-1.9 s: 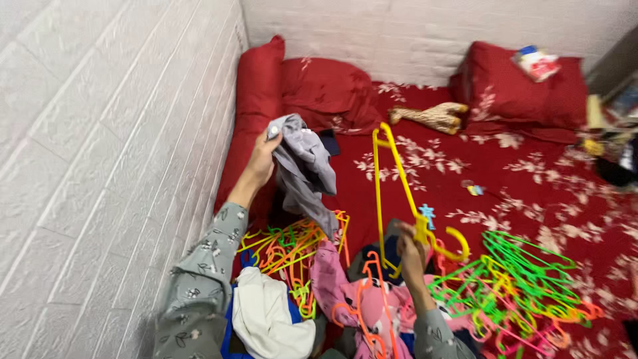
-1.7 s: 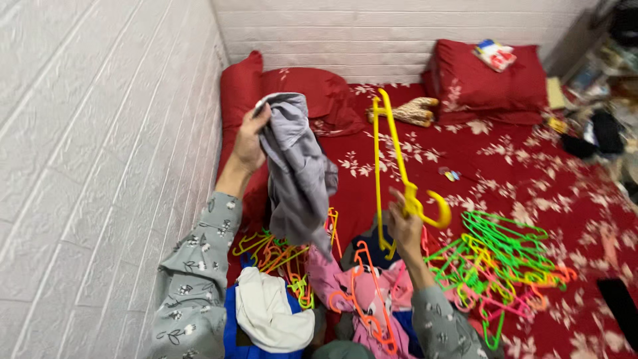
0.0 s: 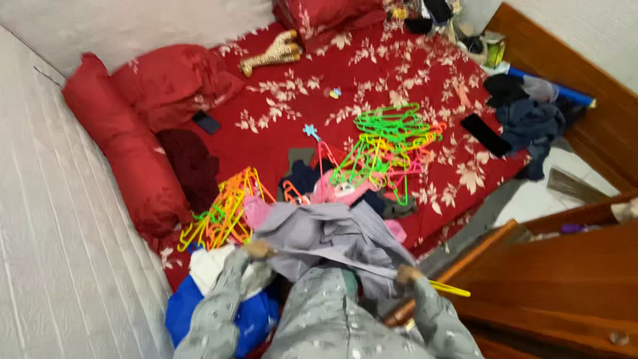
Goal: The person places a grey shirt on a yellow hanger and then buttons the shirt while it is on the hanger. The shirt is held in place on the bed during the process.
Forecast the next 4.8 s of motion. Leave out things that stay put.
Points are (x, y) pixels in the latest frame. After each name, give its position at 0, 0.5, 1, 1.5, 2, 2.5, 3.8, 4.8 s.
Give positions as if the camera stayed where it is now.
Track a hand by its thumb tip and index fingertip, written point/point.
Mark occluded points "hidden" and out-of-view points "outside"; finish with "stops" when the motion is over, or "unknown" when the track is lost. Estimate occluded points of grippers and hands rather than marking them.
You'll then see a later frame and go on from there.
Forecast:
grey button-up shirt: (329, 239) (363, 168) (365, 151) (365, 243) (394, 217) (420, 212) (365, 203) (380, 211)
yellow plastic hanger: (439, 287) (524, 127) (443, 217) (472, 214) (523, 172) (583, 166) (457, 241) (447, 203)
left hand: (269, 250)/(268, 242) (282, 113)/(287, 98) (308, 245)/(305, 244) (308, 213)/(314, 205) (322, 166)/(335, 151) (359, 144)/(361, 137) (393, 123)/(390, 122) (425, 189)/(440, 166)
right hand: (388, 278)/(392, 278) (483, 171)/(491, 174) (410, 250)/(416, 254) (435, 233)/(434, 232) (504, 207)/(511, 205) (555, 198)/(568, 198) (454, 217)/(458, 230) (451, 191)/(443, 212)

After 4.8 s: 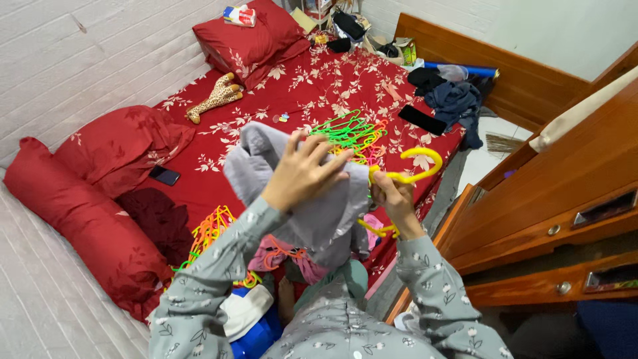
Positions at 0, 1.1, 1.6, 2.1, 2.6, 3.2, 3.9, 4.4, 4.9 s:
grey button-up shirt: (314, 204) (296, 198) (341, 167) (344, 175) (365, 182) (420, 167) (379, 157) (343, 166) (219, 143)
yellow plastic hanger: (379, 184) (322, 159) (342, 111) (352, 110) (382, 99) (481, 57) (398, 56) (361, 60) (197, 90)
left hand: (347, 174)/(350, 151) (278, 150)/(283, 132) (303, 134)/(304, 118) (301, 124)/(300, 106) (304, 155)/(300, 109) (246, 206)/(242, 201) (309, 163)/(296, 147) (360, 66)/(325, 56) unknown
right hand: (378, 173)/(378, 193) (399, 148)/(397, 146) (325, 195)/(324, 181) (405, 124)/(410, 109) (443, 108)/(446, 103) (538, 83)/(542, 77) (463, 83)/(470, 86) (418, 107)/(427, 91) (404, 228)/(397, 220)

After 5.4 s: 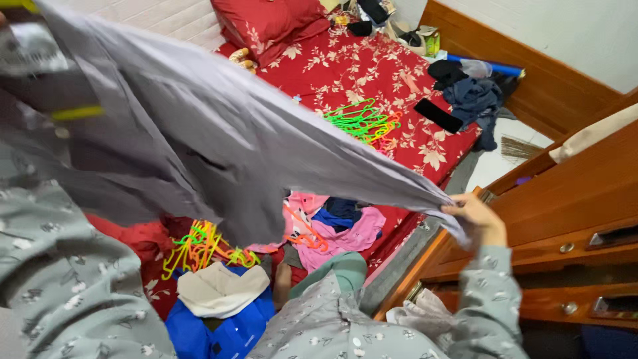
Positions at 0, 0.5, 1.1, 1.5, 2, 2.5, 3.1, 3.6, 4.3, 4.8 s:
grey button-up shirt: (169, 130) (237, 162) (308, 175) (335, 162) (358, 177) (363, 181) (362, 169) (347, 148) (311, 189) (309, 242)
yellow plastic hanger: (55, 80) (172, 64) (318, 71) (372, 57) (356, 79) (372, 77) (409, 54) (394, 44) (351, 102) (362, 172)
left hand: (56, 43)/(40, 60) (154, 67)/(141, 75) (307, 113)/(287, 89) (295, 159)/(305, 145) (348, 165)/(349, 149) (378, 167)/(372, 155) (377, 154)/(373, 142) (374, 199)/(352, 180) (233, 199)/(232, 191) (265, 242)/(258, 236)
right hand: (444, 210)/(440, 206) (413, 134)/(414, 113) (381, 101)/(398, 112) (428, 93)/(443, 107) (420, 109)/(440, 113) (430, 111)/(450, 115) (453, 98)/(469, 104) (438, 97)/(461, 104) (402, 168)/(400, 162) (394, 216)/(392, 214)

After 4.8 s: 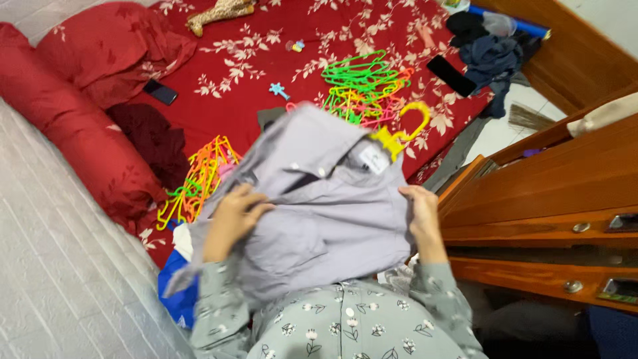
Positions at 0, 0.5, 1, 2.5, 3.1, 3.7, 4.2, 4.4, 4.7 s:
grey button-up shirt: (314, 209) (306, 223) (293, 226) (304, 234) stops
yellow plastic hanger: (387, 143) (346, 166) (312, 200) stops
left hand: (270, 207)/(263, 200) (272, 233)/(270, 224) (276, 193)/(274, 189) (312, 210)/(312, 207) (315, 206)/(316, 204) (313, 204)/(313, 201) (318, 212)/(315, 203) (315, 207)/(311, 199) (310, 203)/(308, 198)
right hand: (403, 190)/(401, 188) (363, 193)/(370, 187) (306, 211)/(304, 195) (323, 225)/(325, 218) (321, 219)/(322, 213) (318, 211)/(317, 206) (321, 208)/(319, 202) (319, 207)/(317, 200) (320, 202)/(317, 199)

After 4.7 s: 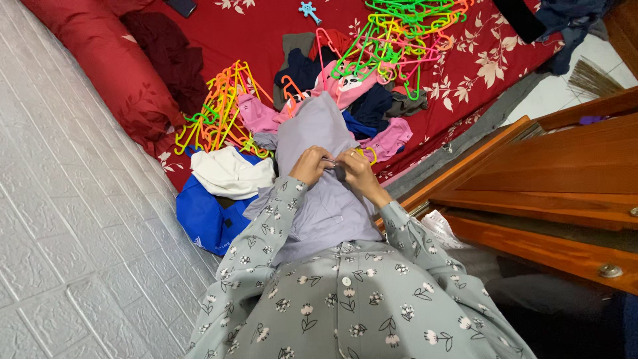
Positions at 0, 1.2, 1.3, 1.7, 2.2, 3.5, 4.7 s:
left hand: (331, 164)/(329, 159) (329, 163)/(331, 159) (329, 162)/(331, 159) (330, 158)/(332, 160) (334, 157)/(335, 161) (295, 181)/(292, 165) (262, 180)/(259, 172)
right hand: (342, 164)/(340, 160) (333, 153)/(333, 150) (333, 154)/(332, 150) (337, 157)/(344, 157) (339, 165)/(342, 162) (319, 177)/(316, 168) (340, 175)/(332, 168)

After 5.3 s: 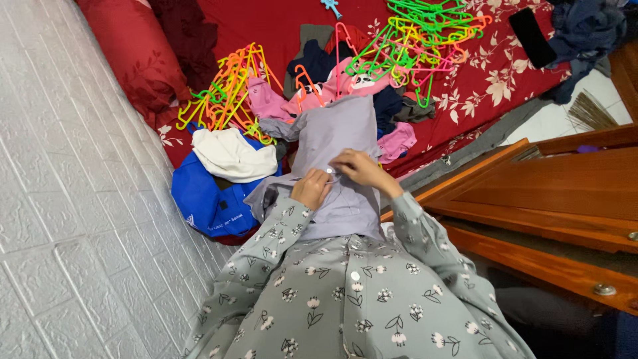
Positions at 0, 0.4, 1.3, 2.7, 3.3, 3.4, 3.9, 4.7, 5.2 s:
left hand: (331, 187)/(328, 181) (330, 182)/(326, 177) (331, 171)/(330, 166) (336, 162)/(329, 158) (333, 160)/(329, 155) (333, 159)/(330, 154) (343, 165)/(332, 155) (319, 195)/(313, 188) (306, 201)/(305, 194)
right hand: (339, 169)/(331, 165) (332, 173)/(329, 168) (339, 162)/(337, 163) (339, 163)/(339, 162) (341, 158)/(340, 158) (341, 156)/(340, 158) (342, 157)/(339, 161) (349, 170)/(349, 172) (313, 173)/(309, 171)

